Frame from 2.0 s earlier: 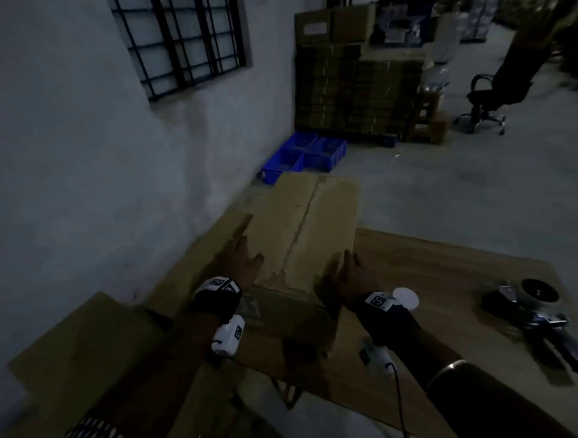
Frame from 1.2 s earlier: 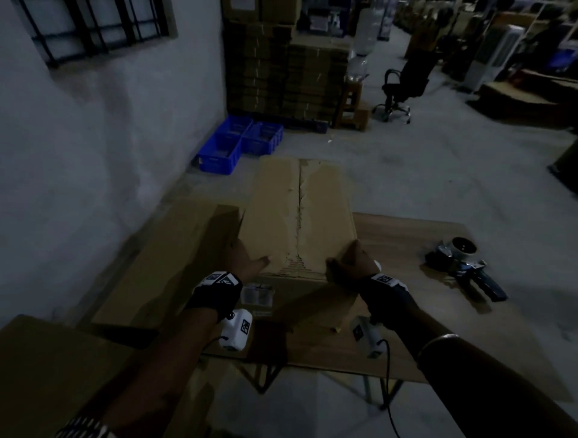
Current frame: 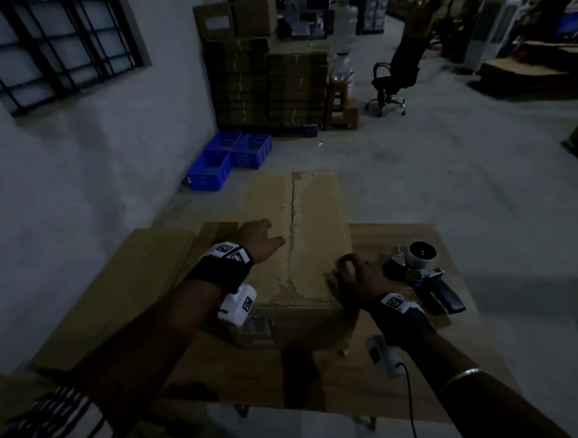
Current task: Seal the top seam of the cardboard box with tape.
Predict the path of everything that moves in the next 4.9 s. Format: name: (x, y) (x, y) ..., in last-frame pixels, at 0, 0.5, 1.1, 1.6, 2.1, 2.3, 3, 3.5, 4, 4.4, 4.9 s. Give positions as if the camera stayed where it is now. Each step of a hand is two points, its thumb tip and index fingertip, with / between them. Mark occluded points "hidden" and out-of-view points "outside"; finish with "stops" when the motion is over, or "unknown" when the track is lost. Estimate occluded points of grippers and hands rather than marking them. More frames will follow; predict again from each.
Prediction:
brown cardboard box: (294, 253) (291, 252) (291, 252) (291, 252) (291, 252) (291, 252) (302, 251) (318, 264) (323, 256) stops
handheld tape dispenser with clear tape roll: (423, 273) (416, 266) (412, 277) (406, 282) (402, 270) (408, 245) (357, 184) (342, 186) (337, 183) (350, 167) (352, 167)
left hand: (283, 236)/(266, 223) (317, 221)/(306, 213) (328, 236)/(310, 215) (328, 236)/(311, 214) (319, 223)/(308, 206) (293, 207)/(281, 198) (255, 218)/(240, 208) (264, 232)/(248, 224) (269, 191)/(267, 200) (291, 140)/(298, 161) (297, 155)/(301, 160)
right hand: (334, 270)/(343, 262) (396, 265)/(407, 269) (428, 280)/(435, 271) (424, 281)/(430, 280) (424, 264)/(425, 278) (418, 244)/(408, 253) (338, 169)/(333, 200) (327, 175)/(327, 202) (331, 164)/(321, 200) (337, 147)/(312, 175) (338, 145)/(310, 170)

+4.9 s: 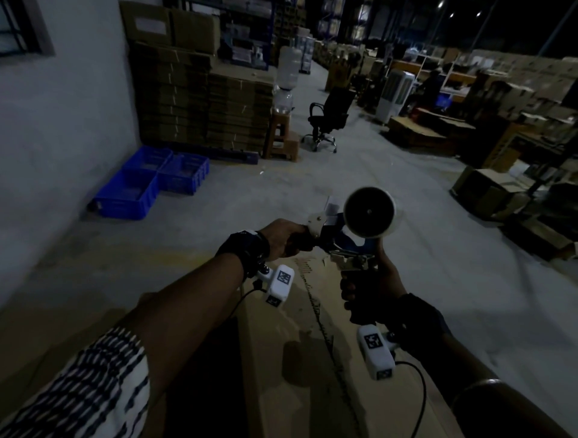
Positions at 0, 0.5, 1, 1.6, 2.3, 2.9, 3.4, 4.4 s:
handheld tape dispenser with clear tape roll: (356, 240) (347, 253) (337, 257) (330, 263) (332, 264) (330, 265) (335, 282) (340, 297)
left hand: (306, 232)/(313, 240) (302, 255)/(296, 256) (309, 237)/(290, 250) (295, 246)/(288, 250) (301, 255)/(284, 253) (294, 258)/(287, 256) (297, 250)/(291, 240) (298, 281)/(297, 276)
right hand: (376, 237)/(340, 266) (360, 248)/(325, 273) (353, 252)/(317, 275) (344, 263)/(317, 269) (340, 266)/(316, 271) (339, 266)/(316, 272) (342, 277)/(324, 283) (351, 296)/(328, 300)

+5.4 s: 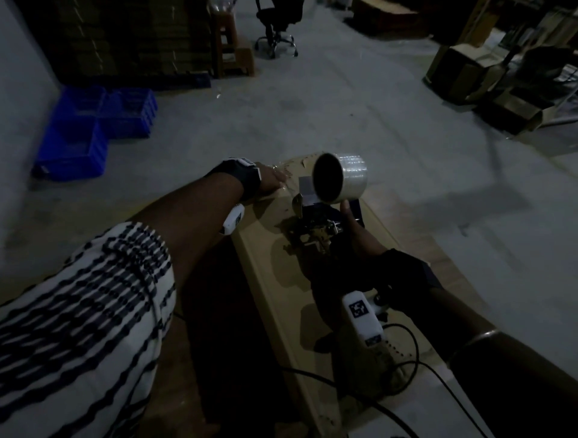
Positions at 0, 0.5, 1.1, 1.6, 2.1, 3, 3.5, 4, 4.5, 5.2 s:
brown cardboard box: (321, 271) (320, 267) (324, 257) (321, 260) (322, 244) (324, 234) (325, 233) (325, 219) (329, 219) (328, 207)
handheld tape dispenser with clear tape roll: (331, 208) (331, 205) (341, 213) (347, 222) (345, 206) (354, 217) (355, 210) (355, 193) (371, 214) (368, 198)
left hand: (279, 186)/(282, 180) (283, 203)/(281, 197) (287, 195)/(286, 190) (299, 208)/(300, 203) (293, 216)/(301, 203) (297, 194)/(305, 185) (307, 206)/(311, 199) (300, 195)/(303, 190) (320, 191)/(320, 180) (325, 192)/(325, 180)
right hand: (338, 199)/(318, 212) (336, 197)/(317, 212) (350, 207)/(328, 217) (358, 214)/(335, 221) (362, 202)/(335, 215) (367, 210)/(341, 221) (369, 204)/(343, 213) (366, 190)/(344, 200) (385, 210)/(358, 222) (383, 194)/(359, 206)

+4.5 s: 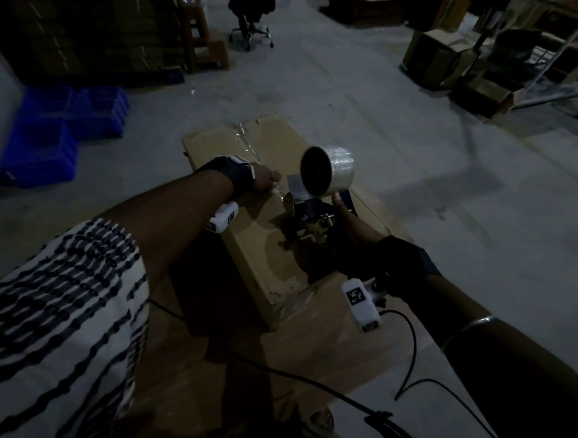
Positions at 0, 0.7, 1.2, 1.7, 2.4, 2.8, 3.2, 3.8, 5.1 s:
brown cardboard box: (280, 208) (277, 197) (277, 190) (271, 181) (273, 183) (273, 186) (277, 189) (277, 190) (285, 193)
handheld tape dispenser with clear tape roll: (321, 200) (317, 185) (330, 199) (320, 183) (344, 203) (343, 201) (365, 216) (375, 236) (390, 252)
left hand: (274, 180)/(275, 170) (279, 181)/(280, 170) (275, 180)/(275, 169) (273, 194)/(276, 187) (276, 194)/(289, 184) (283, 206)/(286, 195) (298, 206)/(298, 198) (291, 207)/(305, 199) (328, 225)/(324, 207)
right hand: (332, 195)/(311, 209) (329, 180)/(310, 193) (344, 192)/(322, 224) (330, 177)/(317, 205) (353, 202)/(360, 247) (353, 200)/(339, 242) (373, 216)/(363, 261) (385, 239)/(388, 284) (408, 261)/(381, 287)

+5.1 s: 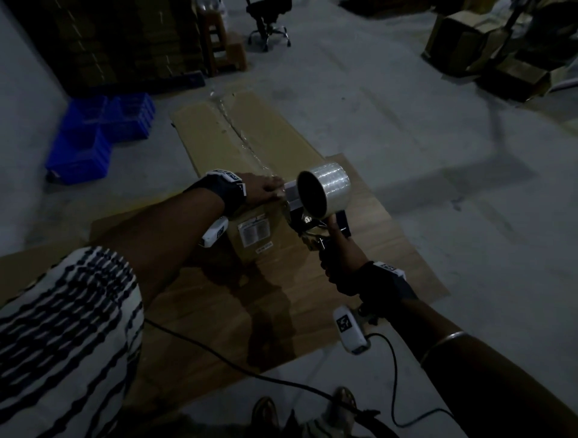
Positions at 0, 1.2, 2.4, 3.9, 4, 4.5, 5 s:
brown cardboard box: (253, 170) (250, 166) (250, 166) (256, 163) (257, 163) (258, 166) (275, 181)
handheld tape dispenser with clear tape roll: (320, 211) (318, 226) (320, 220) (364, 202) (366, 200) (379, 183) (346, 172)
left hand: (282, 194)/(283, 181) (282, 193)/(283, 177) (287, 191)/(292, 189) (297, 200)/(278, 169) (299, 199)/(279, 168) (293, 201)/(281, 173) (285, 226)/(287, 194)
right hand: (326, 215)/(319, 247) (327, 228)/(327, 264) (331, 223)/(322, 250) (375, 205)/(373, 238) (377, 203)/(376, 237) (394, 184)/(385, 221) (365, 168)/(364, 211)

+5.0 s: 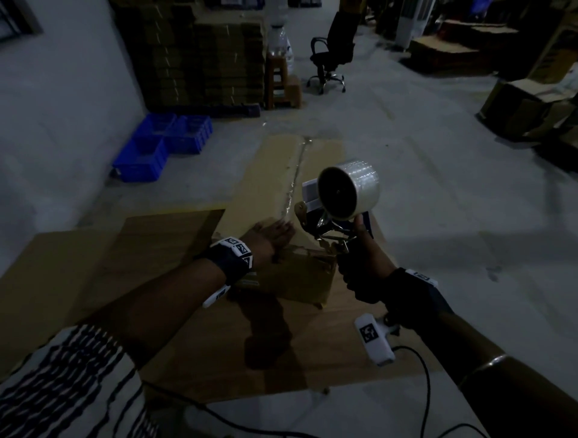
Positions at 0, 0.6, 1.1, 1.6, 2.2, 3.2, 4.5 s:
brown cardboard box: (287, 212) (276, 222) stops
handheld tape dispenser with clear tape roll: (340, 217) (259, 202) (216, 200) (212, 185) (198, 190) (174, 204) (173, 204)
left hand: (283, 256)/(293, 227) (220, 262)/(241, 238) (174, 206)/(180, 215) (174, 198)/(185, 202) (172, 211)/(184, 217) (162, 208)/(162, 217) (165, 214)/(165, 220)
right hand: (356, 217)/(355, 258) (264, 204)/(283, 244) (229, 194)/(224, 239) (227, 178)/(221, 223) (207, 188)/(221, 229) (179, 196)/(199, 242) (182, 200)/(176, 215)

